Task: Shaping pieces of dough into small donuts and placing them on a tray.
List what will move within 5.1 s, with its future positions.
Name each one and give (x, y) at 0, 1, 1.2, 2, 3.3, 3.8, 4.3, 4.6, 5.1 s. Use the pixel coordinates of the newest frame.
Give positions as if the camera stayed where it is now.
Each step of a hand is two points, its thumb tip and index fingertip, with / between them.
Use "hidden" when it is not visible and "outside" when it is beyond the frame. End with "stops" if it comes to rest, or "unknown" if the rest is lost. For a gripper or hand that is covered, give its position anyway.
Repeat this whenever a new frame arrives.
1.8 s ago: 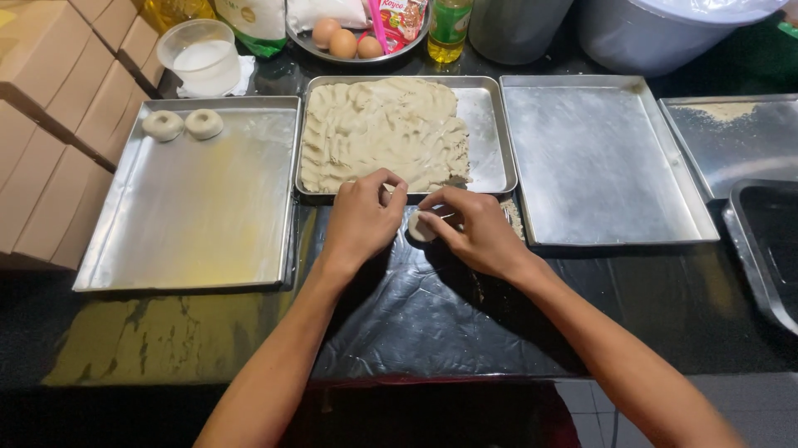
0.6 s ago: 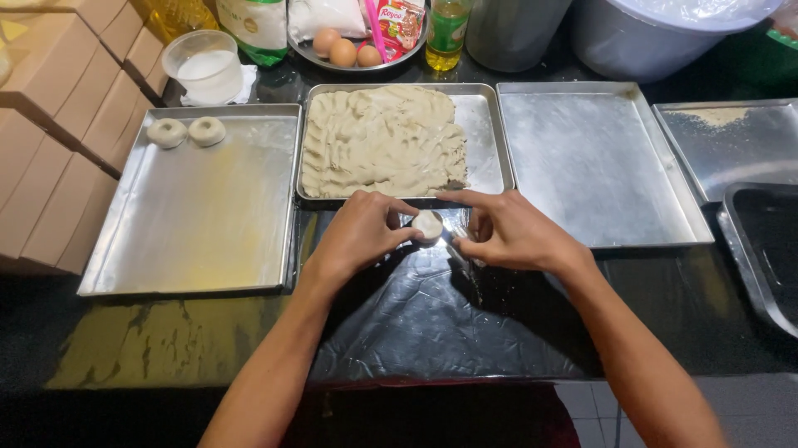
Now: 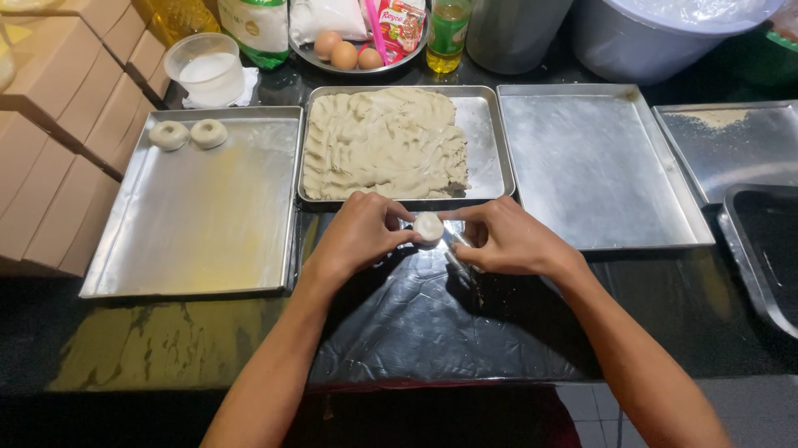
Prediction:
small clear hole-cutter nozzle: (476, 246) (475, 250) (460, 214) (435, 207) (425, 217) (424, 218) (427, 213) stops
left hand: (417, 239)/(410, 217) (432, 247)/(424, 210) (428, 247)/(422, 214) (412, 201)/(416, 191) (432, 210)/(423, 208) (431, 210)/(422, 211) (408, 200)/(410, 185) (402, 231)/(416, 194) (426, 250)/(421, 209)
right hand: (457, 250)/(439, 214) (456, 248)/(445, 217) (453, 215)/(449, 192) (442, 215)/(434, 183) (434, 222)/(425, 202) (435, 225)/(425, 200) (432, 225)/(420, 200) (424, 224)/(437, 209) (439, 232)/(421, 204)

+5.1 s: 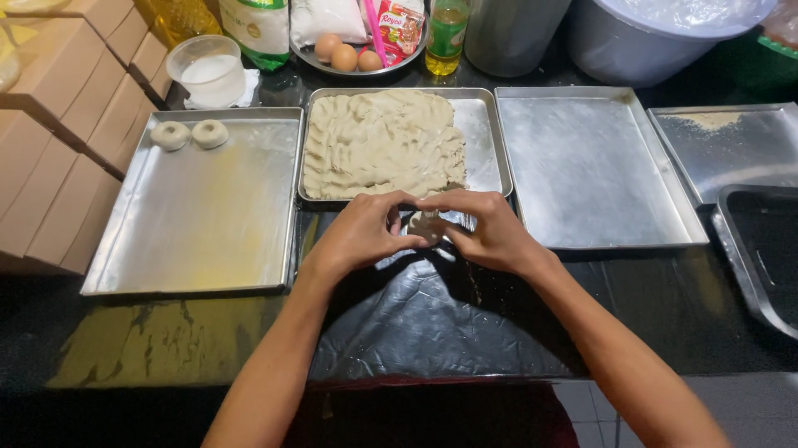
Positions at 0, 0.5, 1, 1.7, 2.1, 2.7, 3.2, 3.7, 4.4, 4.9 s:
small clear hole-cutter nozzle: (429, 215) (429, 213) (427, 213) (428, 209) (427, 213) (427, 212) (424, 213) (439, 201) (458, 226) (455, 227)
left hand: (424, 248)/(419, 207) (423, 246)/(421, 217) (424, 252)/(425, 211) (426, 251)/(420, 219) (422, 250)/(424, 214) (422, 251)/(425, 213) (420, 250)/(420, 217) (424, 248)/(425, 208) (436, 246)/(417, 232) (441, 249)/(420, 238)
right hand: (437, 230)/(419, 202) (419, 224)/(436, 207) (441, 223)/(419, 198) (421, 222)/(425, 194) (429, 220)/(430, 200) (432, 222)/(421, 201) (430, 225)/(421, 198) (438, 198)/(447, 181) (450, 218)/(455, 199) (448, 218)/(454, 202)

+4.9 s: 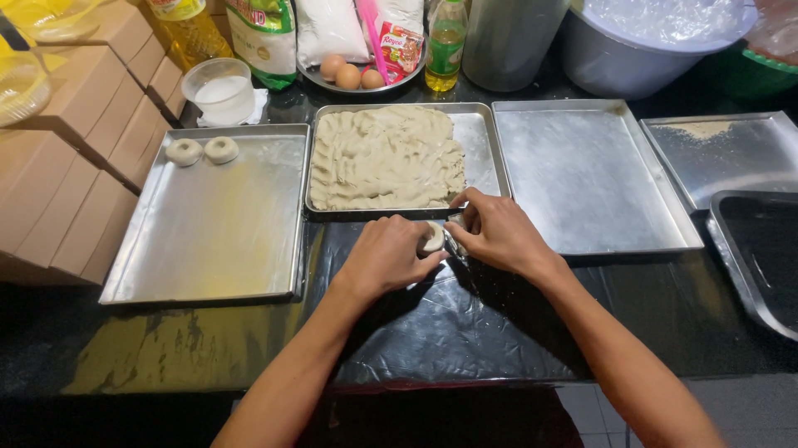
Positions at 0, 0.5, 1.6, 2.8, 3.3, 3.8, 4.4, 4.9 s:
small round dough piece (donut): (431, 236) (431, 236) (429, 241) (423, 217) (422, 220) (421, 218) (410, 214) (413, 212)
left hand: (444, 257)/(424, 247) (441, 256)/(422, 244) (421, 224)/(417, 218) (396, 176)/(449, 198) (398, 180)/(447, 200) (402, 183)/(439, 199) (421, 199)/(433, 201) (435, 209)/(439, 201)
right hand: (450, 227)/(456, 212) (450, 241)/(453, 211) (425, 266)/(439, 242) (416, 246)/(430, 223) (419, 242)/(431, 226) (416, 243)/(431, 226) (433, 231)/(436, 208) (446, 213)/(450, 191)

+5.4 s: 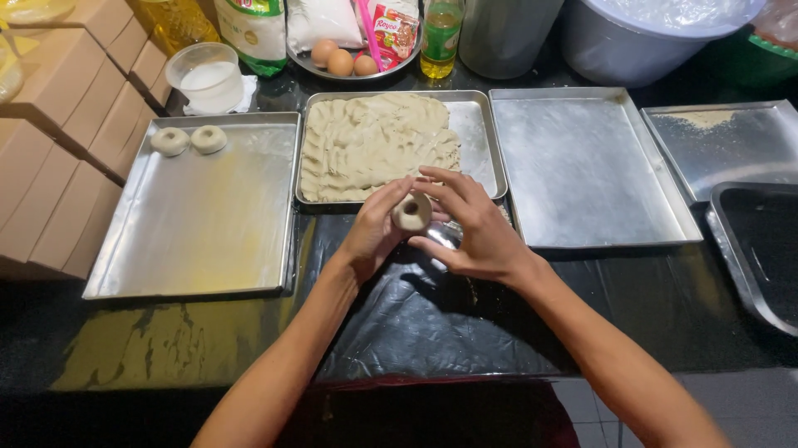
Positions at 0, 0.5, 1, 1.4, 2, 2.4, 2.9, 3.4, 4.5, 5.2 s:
left hand: (403, 179)/(429, 184) (380, 170)/(426, 184) (396, 179)/(434, 193) (410, 185)/(433, 198) (396, 173)/(426, 192) (394, 173)/(429, 187) stops
right hand: (415, 243)/(413, 186) (418, 235)/(424, 217) (413, 240)/(421, 216) (413, 239)/(422, 217) (420, 229)/(422, 210) (425, 237)/(419, 211) (419, 242)/(412, 184) (423, 237)/(419, 216) (410, 239)/(415, 226) (412, 238)/(417, 226)

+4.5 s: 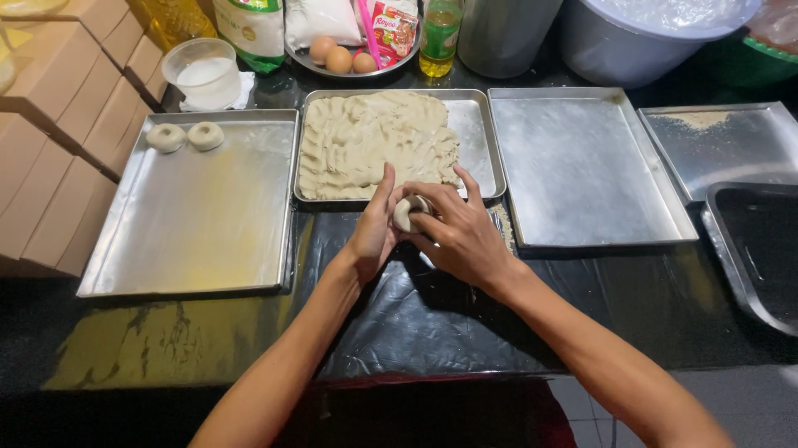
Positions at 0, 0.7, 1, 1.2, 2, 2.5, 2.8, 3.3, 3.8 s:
small round dough piece (donut): (410, 214) (409, 213) (404, 209) (402, 207) (410, 209) (414, 214) (414, 216) (422, 221) (427, 215)
left hand: (382, 167)/(434, 187) (388, 169)/(431, 188) (377, 164)/(426, 183) (371, 164)/(424, 178) (364, 161)/(432, 178) (369, 162)/(427, 172) (370, 163)/(425, 174) (385, 164)/(443, 178) (378, 165)/(443, 178)
right hand: (409, 237)/(414, 224) (410, 236)/(416, 224) (408, 240)/(409, 214) (416, 229)/(426, 191) (424, 229)/(429, 178) (432, 224)/(430, 185) (433, 214)/(431, 184) (422, 214)/(422, 189) (414, 227)/(413, 182)

